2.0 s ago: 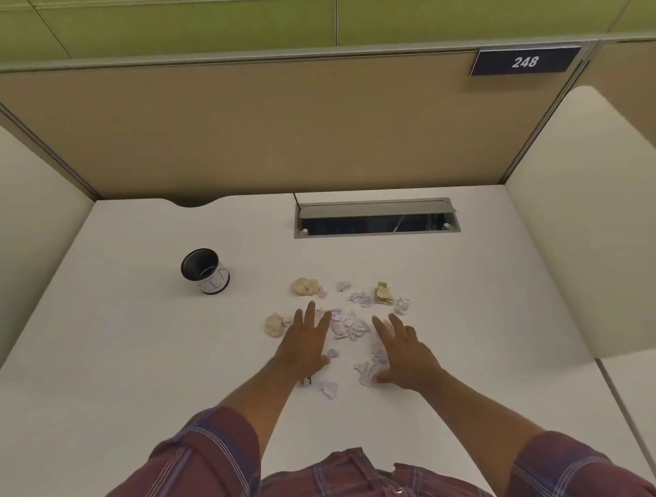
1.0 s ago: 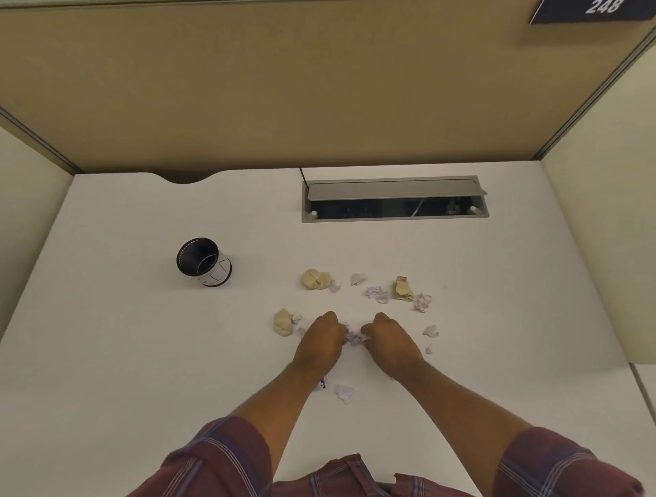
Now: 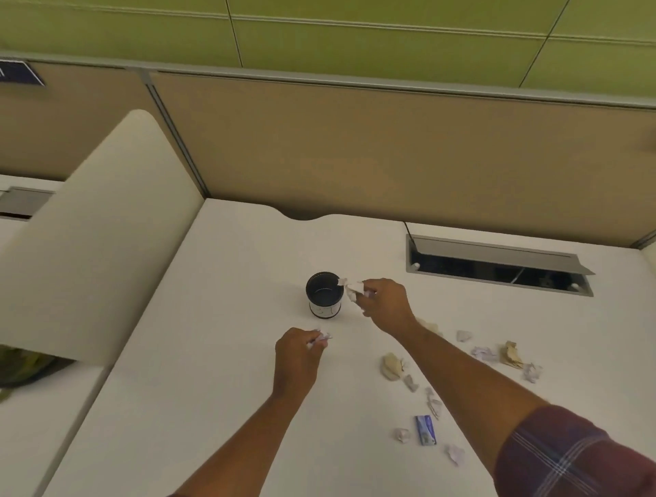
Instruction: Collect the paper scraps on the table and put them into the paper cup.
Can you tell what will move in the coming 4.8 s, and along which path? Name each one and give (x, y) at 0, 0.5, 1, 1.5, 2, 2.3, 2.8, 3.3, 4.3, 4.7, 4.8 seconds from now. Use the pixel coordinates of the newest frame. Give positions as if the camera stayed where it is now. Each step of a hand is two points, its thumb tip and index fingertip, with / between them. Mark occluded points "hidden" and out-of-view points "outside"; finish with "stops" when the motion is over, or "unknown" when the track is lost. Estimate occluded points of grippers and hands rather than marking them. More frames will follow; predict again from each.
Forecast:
bunch of white paper scraps: (322, 338) (297, 327) (315, 292) (332, 286) (321, 289) stops
bunch of white paper scraps: (354, 288) (322, 282) (327, 297) stops
bunch of white paper scraps: (484, 355) (484, 355) (484, 355) (484, 355) (484, 355) (484, 355) (488, 355) (496, 382) (464, 417) (455, 403) (436, 395)
bunch of white paper scraps: (532, 372) (532, 372) (532, 372) (532, 372) (532, 372) (532, 372) (514, 436) (520, 438) (481, 421) (492, 423) (489, 412)
left hand: (322, 338)/(325, 333) (297, 325)/(301, 323) (315, 293)/(314, 292) (328, 286)/(326, 293) (380, 325)/(363, 293) (450, 367)/(436, 326) (495, 376)/(483, 336) (514, 413)/(489, 371) (462, 413)/(467, 410) (449, 402)/(454, 405) (435, 395)/(439, 398)
right hand: (351, 293)/(358, 299) (333, 289)/(331, 282) (345, 299)/(346, 287) (391, 335)/(394, 316) (445, 374)/(457, 336) (500, 397)/(516, 361) (534, 415)/(537, 377) (529, 401)/(536, 367) (504, 437)/(496, 425) (500, 420)/(504, 431) (493, 410)/(496, 422)

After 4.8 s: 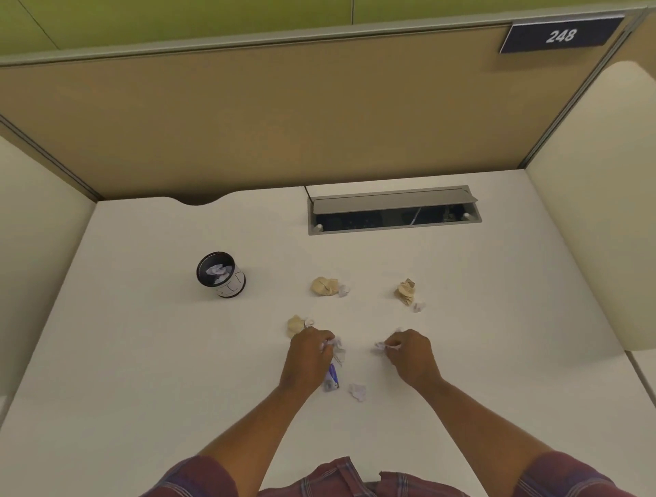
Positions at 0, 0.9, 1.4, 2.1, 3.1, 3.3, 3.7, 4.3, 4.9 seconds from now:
bunch of white paper scraps: (332, 344) (189, 358) (184, 309) (218, 268) stops
bunch of white paper scraps: (383, 347) (211, 269) (219, 275) stops
left hand: (325, 344)/(330, 346) (174, 361)/(185, 356) (170, 311)/(179, 307) (208, 269)/(203, 276) (324, 348)/(311, 319) (335, 354)/(322, 325) (318, 347)/(313, 321) (316, 393)/(299, 353) (319, 367)/(318, 337)
right hand: (380, 346)/(385, 355) (210, 270)/(217, 274) (224, 269)/(219, 257) (330, 313)/(324, 303) (413, 330)/(416, 306) (399, 346)/(401, 322) (364, 323)/(363, 303) (326, 337)/(325, 315) (363, 378)/(358, 365)

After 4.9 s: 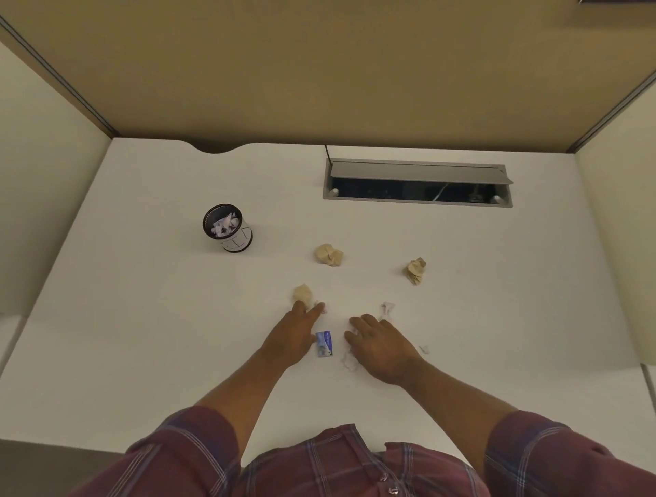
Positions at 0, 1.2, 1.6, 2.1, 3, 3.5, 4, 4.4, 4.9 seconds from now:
small white paper scrap: hidden (235, 331) (196, 312) (175, 272) (225, 219) hidden hidden hidden hidden
bunch of white paper scraps: (351, 361) (299, 284) (217, 216) (221, 222) stops
small white paper scraps: (386, 309) (386, 309) (386, 309) (386, 309) (386, 309) (386, 309) (386, 309) (364, 308) (340, 307)
tiny white paper scrap: (424, 349) hidden hidden hidden hidden hidden hidden (434, 349) (400, 327)
left hand: (316, 334)/(320, 304) (229, 330)/(225, 336) (192, 313)/(191, 317) (174, 272)/(174, 274) (214, 219)/(218, 217) (287, 284)/(282, 257) (363, 323)/(365, 291) (391, 331)/(394, 301) (374, 329)/(376, 330)
right hand: (359, 351)/(356, 338) (285, 283)/(288, 280) (214, 213)/(214, 212) (223, 224)/(220, 220) (341, 293)/(338, 275) (402, 318)/(393, 292) (437, 344)/(435, 324) (434, 358)/(435, 345) (435, 352)/(434, 359)

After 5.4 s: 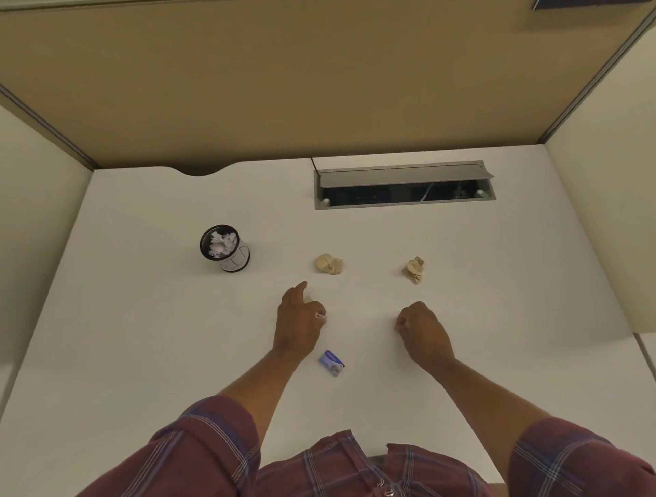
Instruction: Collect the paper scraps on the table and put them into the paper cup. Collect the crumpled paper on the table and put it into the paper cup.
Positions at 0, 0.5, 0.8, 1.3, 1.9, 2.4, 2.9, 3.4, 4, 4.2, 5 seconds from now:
beige crumpled paper ball: (306, 299) (279, 290) (262, 284) (188, 232) (213, 235) (213, 237) (213, 240) (213, 240) (213, 240) (213, 240) hidden
beige crumpled paper wad: (328, 264) (328, 264) (328, 264) (328, 264) (328, 264) (328, 264) (328, 264) (318, 278) (304, 296) (273, 302) (186, 303)
tan crumpled paper: (414, 270) (414, 270) (414, 270) (414, 270) (414, 270) (414, 270) hidden hidden (373, 279) (335, 271) (217, 242)
small white paper scraps: (320, 316) (306, 314) (265, 296) (199, 243) (224, 246) hidden hidden hidden hidden hidden hidden
tiny white paper scrap: (371, 309) (336, 291) (290, 277) (224, 237) hidden hidden hidden hidden hidden hidden hidden
left hand: (320, 316)/(322, 316) (303, 315)/(306, 314) (262, 294)/(264, 291) (196, 247)/(195, 241) (217, 249)/(222, 242) (239, 255)/(222, 228) (315, 272)/(310, 243) (331, 277)/(338, 261) (290, 302)/(301, 289) (263, 309)/(268, 292) (180, 307)/(177, 288)
right hand: (402, 326)/(400, 328) (341, 289)/(339, 294) (288, 274)/(286, 277) (227, 233)/(227, 237) (249, 239)/(245, 233) (282, 262)/(287, 243) (376, 272)/(386, 248) (410, 276)/(408, 278) (364, 279)/(371, 272) (326, 272)/(330, 263) (228, 250)/(220, 247)

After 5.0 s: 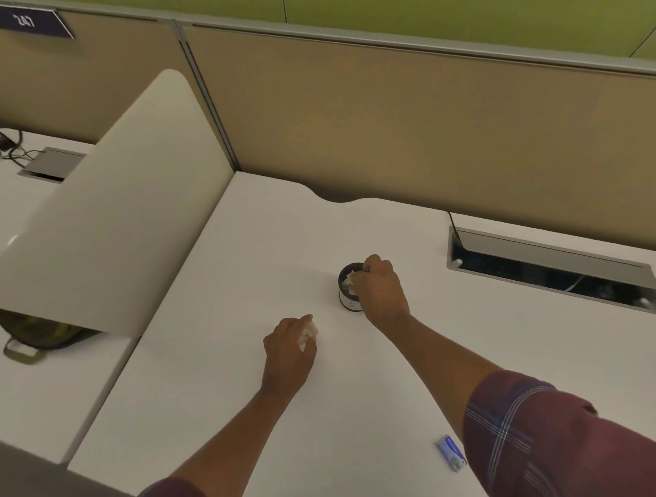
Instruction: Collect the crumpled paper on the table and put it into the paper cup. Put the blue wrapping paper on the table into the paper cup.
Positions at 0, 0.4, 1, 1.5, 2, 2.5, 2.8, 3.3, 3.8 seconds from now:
blue wrapper: (451, 453) (451, 453) (451, 453) (451, 453) (451, 453) (451, 453) (449, 446) (410, 361) (355, 281)
beige crumpled paper wad: (309, 333) (308, 314) (350, 275) (362, 275) (354, 275) stops
left hand: (310, 339)/(311, 318) (311, 320)/(311, 298) (354, 282)/(353, 260) (371, 290)/(359, 265) (368, 303)/(358, 266) (355, 343)/(324, 297) (348, 387)/(326, 337) stops
right hand: (369, 294)/(359, 287) (373, 293)/(369, 294) (389, 291)/(382, 291) (459, 357)/(450, 354) (463, 383)/(454, 377) (447, 434)/(465, 423) (438, 453)/(460, 443) (400, 365)/(409, 359) (351, 287)/(358, 282)

